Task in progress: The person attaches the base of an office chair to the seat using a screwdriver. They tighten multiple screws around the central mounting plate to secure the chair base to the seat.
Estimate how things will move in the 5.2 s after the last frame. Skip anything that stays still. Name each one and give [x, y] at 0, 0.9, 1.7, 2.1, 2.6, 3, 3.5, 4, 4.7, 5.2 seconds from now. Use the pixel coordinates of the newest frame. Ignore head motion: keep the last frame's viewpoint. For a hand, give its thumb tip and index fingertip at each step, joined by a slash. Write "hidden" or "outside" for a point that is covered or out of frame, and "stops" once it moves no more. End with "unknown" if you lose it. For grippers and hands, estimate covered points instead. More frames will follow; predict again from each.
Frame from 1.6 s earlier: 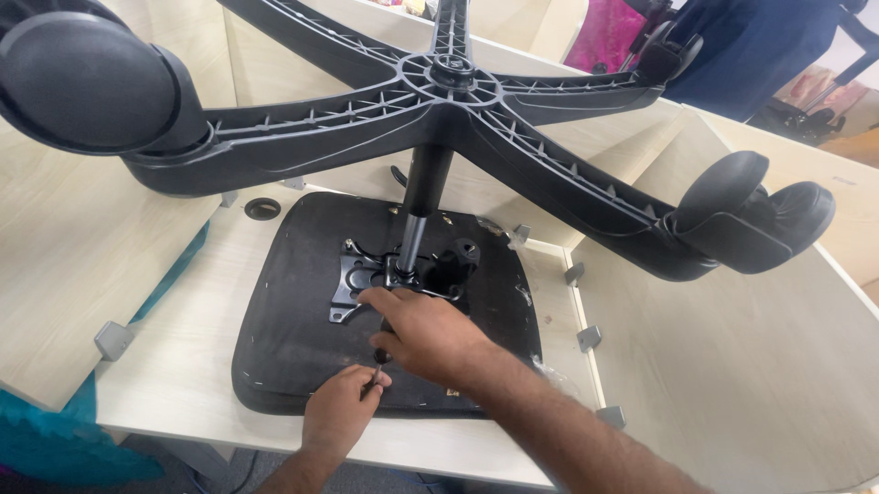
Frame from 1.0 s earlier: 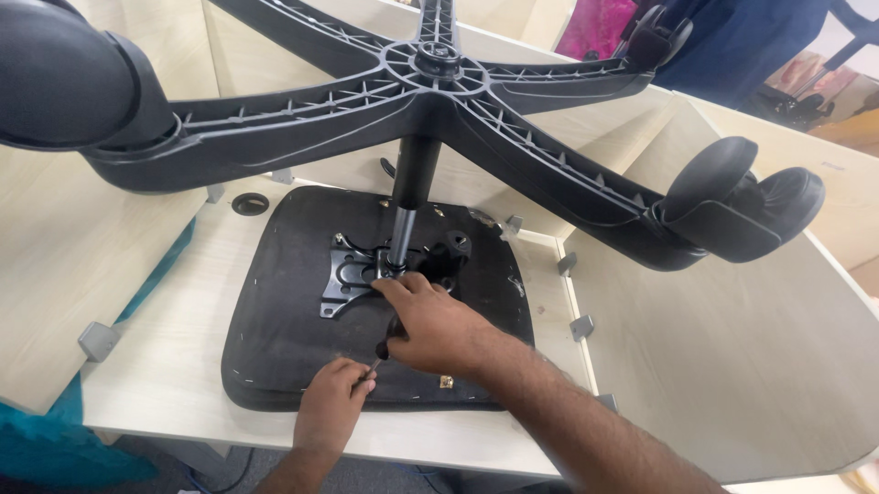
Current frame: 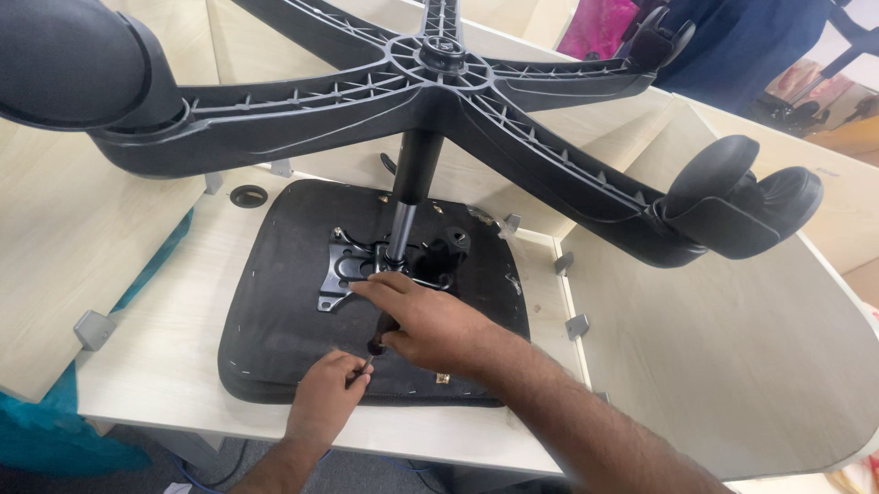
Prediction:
black-handled screwdriver: [378, 343] [375, 338] [373, 338] [372, 341] [370, 344] [370, 346] [366, 345] [356, 346] [368, 342] [365, 348]
left hand: [367, 376]/[365, 371] [364, 377]/[368, 371] [363, 377]/[367, 372] [360, 375]/[364, 369] [360, 378]/[364, 371] [359, 378]/[364, 369] [315, 370]/[323, 357] [370, 373]/[369, 366] [373, 374]/[369, 373] [369, 373]/[366, 378]
right hand: [364, 333]/[351, 280] [374, 333]/[362, 293] [376, 332]/[359, 291] [376, 328]/[377, 301] [370, 334]/[367, 298] [379, 336]/[370, 305] [363, 329]/[388, 311] [354, 336]/[348, 304] [373, 330]/[391, 316] [362, 338]/[366, 313]

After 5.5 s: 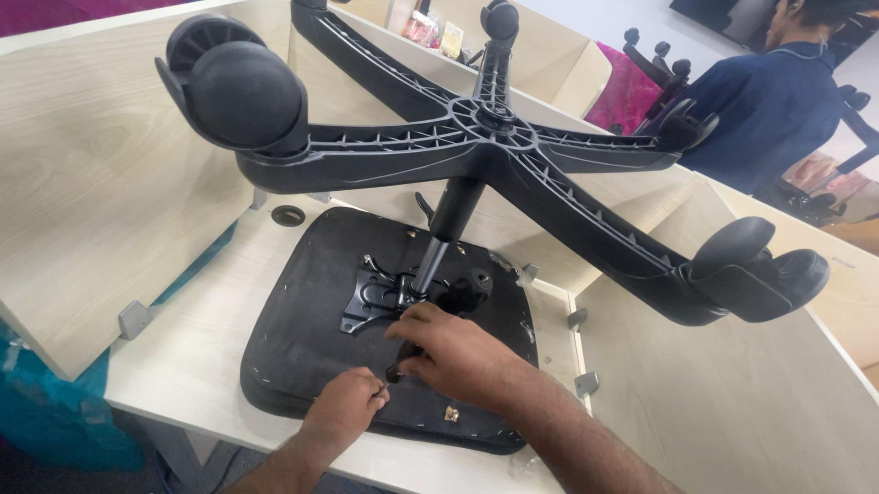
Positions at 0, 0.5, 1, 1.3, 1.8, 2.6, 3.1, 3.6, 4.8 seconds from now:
right hand: [398, 361]/[394, 345] [407, 359]/[410, 342] [401, 380]/[393, 337] [401, 371]/[388, 343] [402, 369]/[425, 354] [397, 369]/[411, 355] [397, 367]/[417, 340] [385, 375]/[382, 349] [398, 377]/[396, 347]

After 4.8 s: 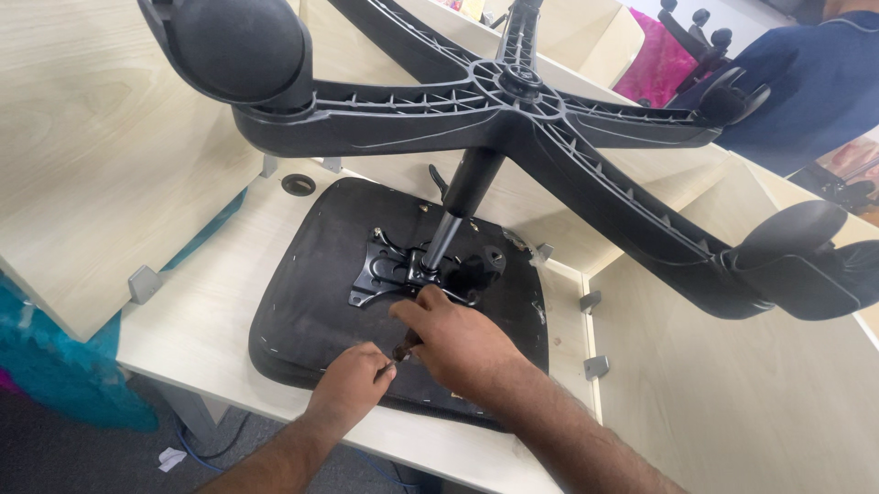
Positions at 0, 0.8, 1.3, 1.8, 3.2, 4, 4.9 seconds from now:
black-handled screwdriver: [402, 350] [408, 351] [408, 351] [479, 328] [494, 366] stops
left hand: [393, 369]/[386, 372] [320, 377]/[336, 357] [330, 378]/[344, 364] [359, 365]/[370, 354] [463, 400]/[461, 392] [455, 395]/[455, 392] [455, 391]/[457, 394]
right hand: [409, 355]/[408, 325] [420, 356]/[416, 330] [411, 344]/[428, 339] [490, 331]/[502, 325] [493, 363]/[490, 331] [492, 354]/[501, 335] [498, 361]/[495, 331]

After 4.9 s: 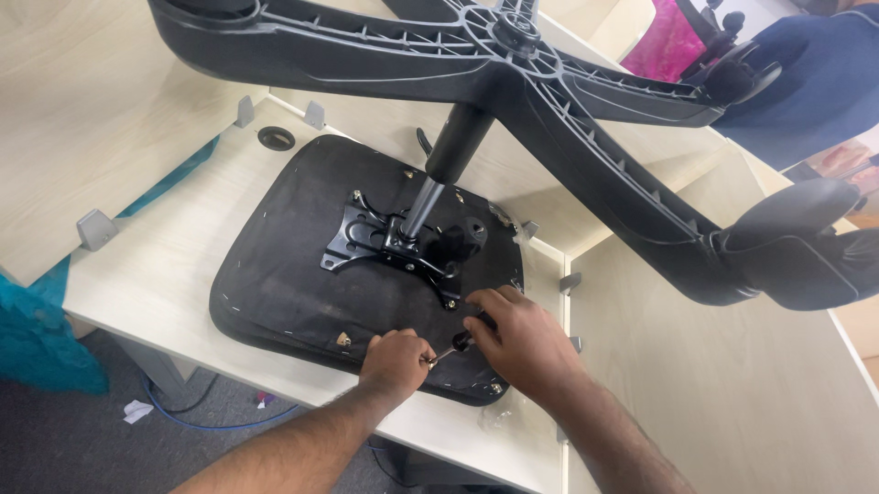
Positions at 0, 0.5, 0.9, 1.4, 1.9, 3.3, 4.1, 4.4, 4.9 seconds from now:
right hand: [471, 329]/[470, 299] [468, 325]/[467, 298] [469, 328]/[473, 301] [469, 317]/[476, 297] [473, 322]/[461, 294] [478, 323]/[481, 284] [482, 334]/[473, 297] stops

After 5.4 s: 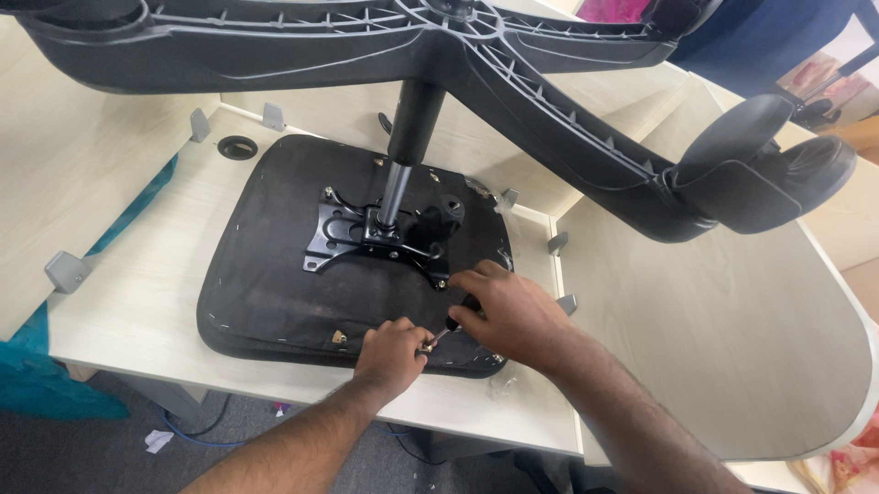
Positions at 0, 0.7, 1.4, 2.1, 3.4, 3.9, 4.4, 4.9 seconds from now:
right hand: [455, 312]/[457, 287] [462, 314]/[451, 288] [460, 315]/[459, 277] [457, 312]/[461, 271] [460, 312]/[464, 258] [462, 314]/[467, 274] [462, 312]/[466, 285] [464, 311]/[462, 266]

